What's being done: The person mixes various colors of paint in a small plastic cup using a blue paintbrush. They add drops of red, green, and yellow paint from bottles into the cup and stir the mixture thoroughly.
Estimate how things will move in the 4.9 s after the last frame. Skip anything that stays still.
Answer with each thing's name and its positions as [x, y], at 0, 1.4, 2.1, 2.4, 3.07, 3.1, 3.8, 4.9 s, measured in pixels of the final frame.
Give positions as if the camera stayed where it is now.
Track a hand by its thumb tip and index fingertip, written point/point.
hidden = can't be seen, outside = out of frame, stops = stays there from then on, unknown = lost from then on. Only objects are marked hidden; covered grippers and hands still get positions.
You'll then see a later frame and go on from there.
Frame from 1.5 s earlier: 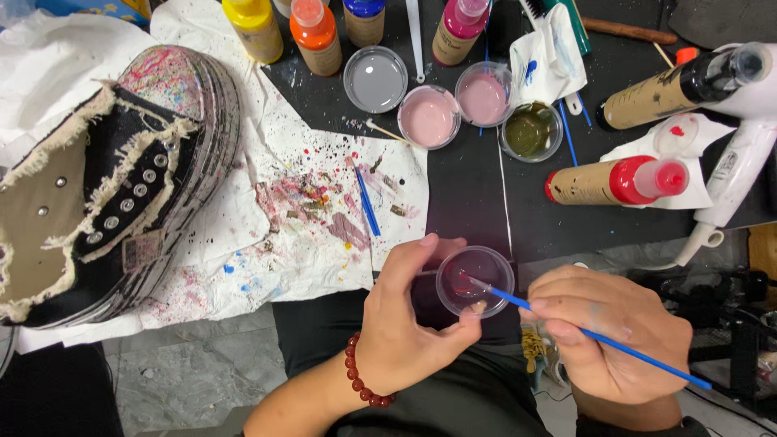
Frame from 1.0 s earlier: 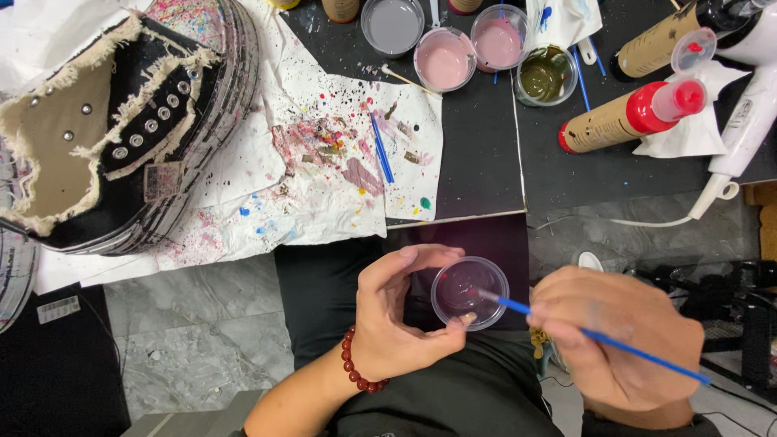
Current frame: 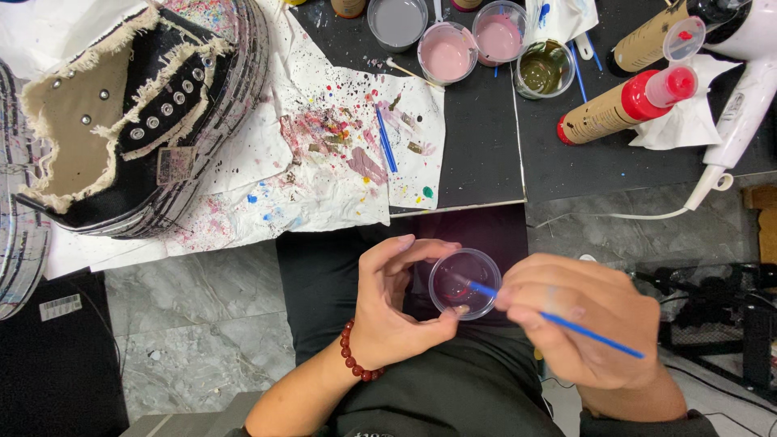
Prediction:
clear plastic mixing cup with dark paint: [465, 284] [498, 170] [503, 157] [504, 148] stops
long blue paintbrush: [549, 316] [596, 182] [572, 162] [569, 164] [568, 152] stops
green paint bottle: outside outside outside outside outside outside outside [521, 262]
left hand: [458, 313]/[412, 239] [490, 199]/[489, 122] [500, 189]/[495, 104] [496, 199]/[492, 111] outside outside outside [560, 307]/[586, 270]
right hand: [512, 302]/[521, 294] [588, 172]/[570, 168] [551, 167]/[556, 138] [558, 177]/[567, 141] [556, 193]/[564, 166] [555, 195]/[562, 168] [552, 223]/[546, 199] [483, 274]/[497, 224]

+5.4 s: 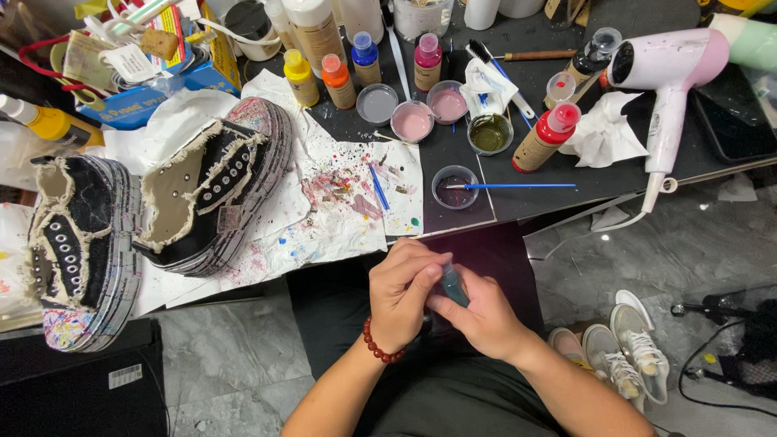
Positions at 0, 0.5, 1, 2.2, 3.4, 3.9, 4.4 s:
green paint bottle: [453, 286] [439, 305] [522, 206] [474, 184] [471, 185] [477, 184] [467, 181]
left hand: [439, 268]/[449, 257] [418, 265]/[445, 272] [385, 251]/[396, 263] [425, 301]/[422, 304] [421, 302]/[421, 302] stops
right hand: [433, 302]/[433, 286] [425, 323]/[421, 287] [519, 225]/[515, 198] [492, 181]/[480, 177] [484, 176]/[475, 172] [488, 179]/[481, 175] [481, 175]/[473, 170]

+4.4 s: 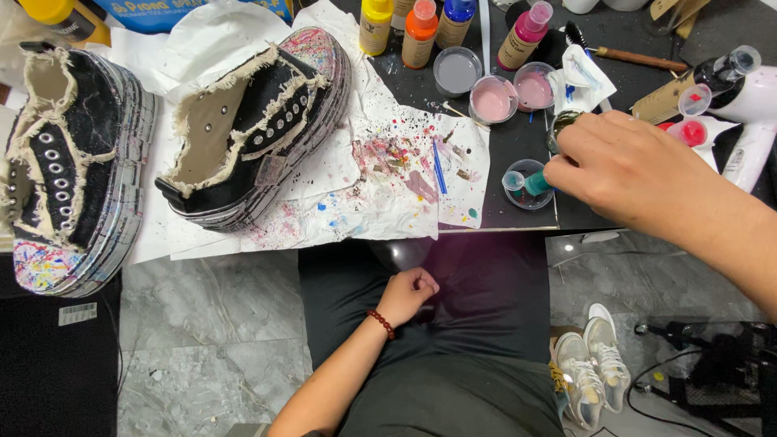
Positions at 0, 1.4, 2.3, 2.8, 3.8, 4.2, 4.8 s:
green paint bottle: [544, 178] [590, 166] [588, 162] [594, 159] [575, 250] [651, 99] outside
left hand: [432, 289]/[432, 288] [563, 194]/[578, 116] [573, 205]/[599, 134] [575, 198]/[601, 131] [586, 272]/[570, 213] [623, 97]/[643, 34] outside
right hand: [578, 179]/[574, 172] [572, 195]/[567, 149] [545, 177]/[565, 172] [550, 175]/[571, 165] [585, 259]/[552, 227] [606, 253]/[590, 241] [610, 224]/[600, 195]

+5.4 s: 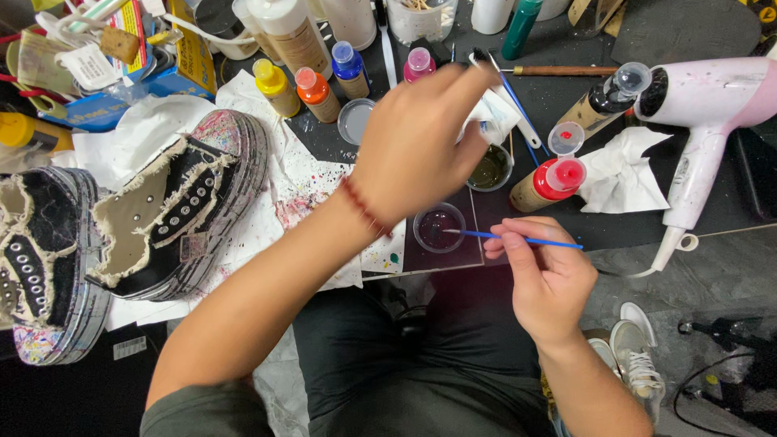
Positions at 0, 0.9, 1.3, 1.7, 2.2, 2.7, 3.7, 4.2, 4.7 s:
clear plastic mixing cup with dark paint: [438, 228] [431, 323] [416, 351] [410, 358] [408, 361] [409, 357] [416, 359] stops
long blue paintbrush: [514, 238] [475, 361] [449, 408] [450, 406] [432, 415] [435, 400] [427, 411] [433, 402] [436, 399]
left hand: [464, 132]/[477, 96] [426, 347]/[380, 298] [407, 376]/[342, 339] [406, 378]/[331, 357] [407, 382]/[331, 359] [407, 384]/[333, 341] [402, 398]/[339, 316] [403, 397]/[344, 318] [405, 392]/[343, 323]
right hand: [508, 234]/[504, 223] [459, 342]/[460, 337] [435, 387]/[432, 383] [434, 390]/[430, 386] [417, 394]/[412, 390] [414, 388]/[406, 389] [406, 400]/[398, 395] [407, 394]/[403, 392] [416, 388]/[411, 385]

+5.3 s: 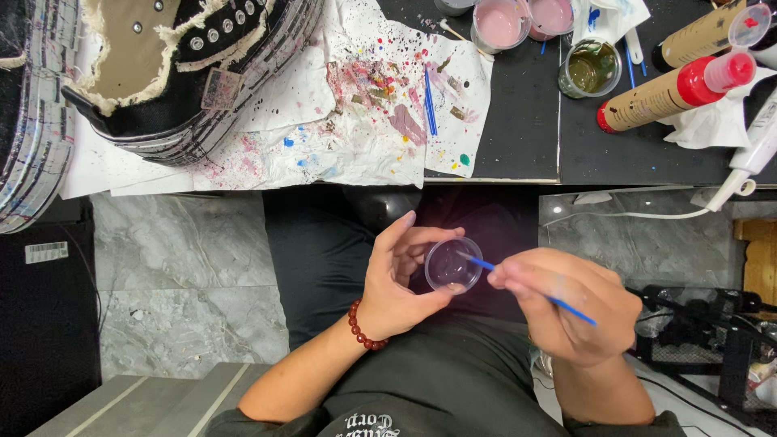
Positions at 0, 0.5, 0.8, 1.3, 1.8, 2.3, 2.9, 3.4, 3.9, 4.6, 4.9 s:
clear plastic mixing cup with dark paint: [453, 266] [451, 264] [451, 266] [450, 267] [454, 262] [458, 255] [541, 179] [545, 149] [538, 134] stops
long blue paintbrush: [529, 289] [513, 287] [504, 301] [519, 285] [536, 276] [523, 274] [657, 186] [597, 152] [579, 152] stops
small yellow paint bottle with brown label: hidden hidden hidden hidden hidden hidden outside outside outside outside [527, 203]
left hand: [456, 291]/[415, 214] [455, 289]/[413, 213] [454, 292]/[415, 213] [450, 293]/[408, 209] [453, 287]/[412, 210] [458, 283]/[420, 208] [534, 214]/[524, 124] [542, 177]/[555, 76] outside outside [519, 174]/[537, 142]
right hand: [506, 278]/[509, 272] [497, 272]/[499, 265] [489, 275]/[494, 266] [493, 276]/[500, 269] [516, 267]/[516, 260] [514, 257]/[515, 246] [678, 176]/[673, 165] [608, 143]/[603, 129] [583, 160]/[594, 130] [599, 191]/[621, 146] [511, 260]/[534, 194]

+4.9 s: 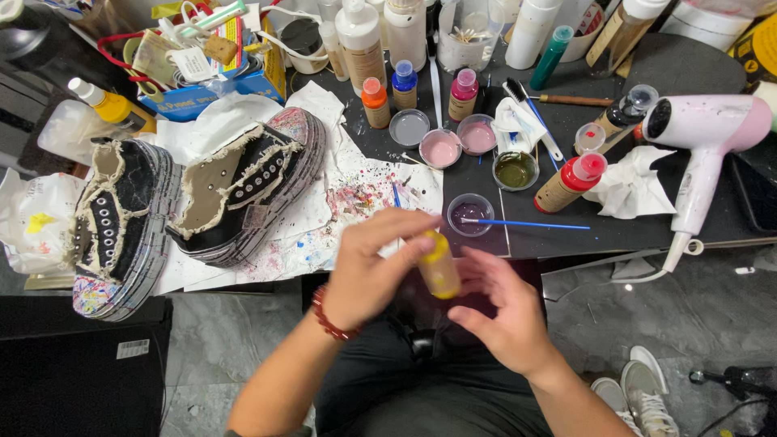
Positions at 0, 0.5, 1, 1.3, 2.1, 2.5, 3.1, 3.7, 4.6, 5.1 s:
small yellow paint bottle with brown label: [437, 265] [469, 312] [497, 203] [488, 188] [480, 195] [490, 190] [424, 140] [356, 133] [363, 126] [363, 126]
left hand: [426, 245]/[434, 223] [421, 271]/[438, 262] [392, 265]/[407, 279] [399, 316]/[395, 331] [395, 325]/[403, 319] [397, 330]/[405, 321] [341, 286]/[330, 266] [322, 280]/[298, 252] [368, 259]/[371, 246] [370, 253]/[364, 247]
right hand: [459, 314]/[470, 260] [451, 334]/[463, 289] [521, 210]/[499, 175] [498, 188]/[487, 172] [490, 184]/[488, 184] [508, 181]/[494, 175] [407, 169]/[424, 131] [347, 137]/[360, 120] [541, 211]/[527, 206] [510, 200]/[508, 205]

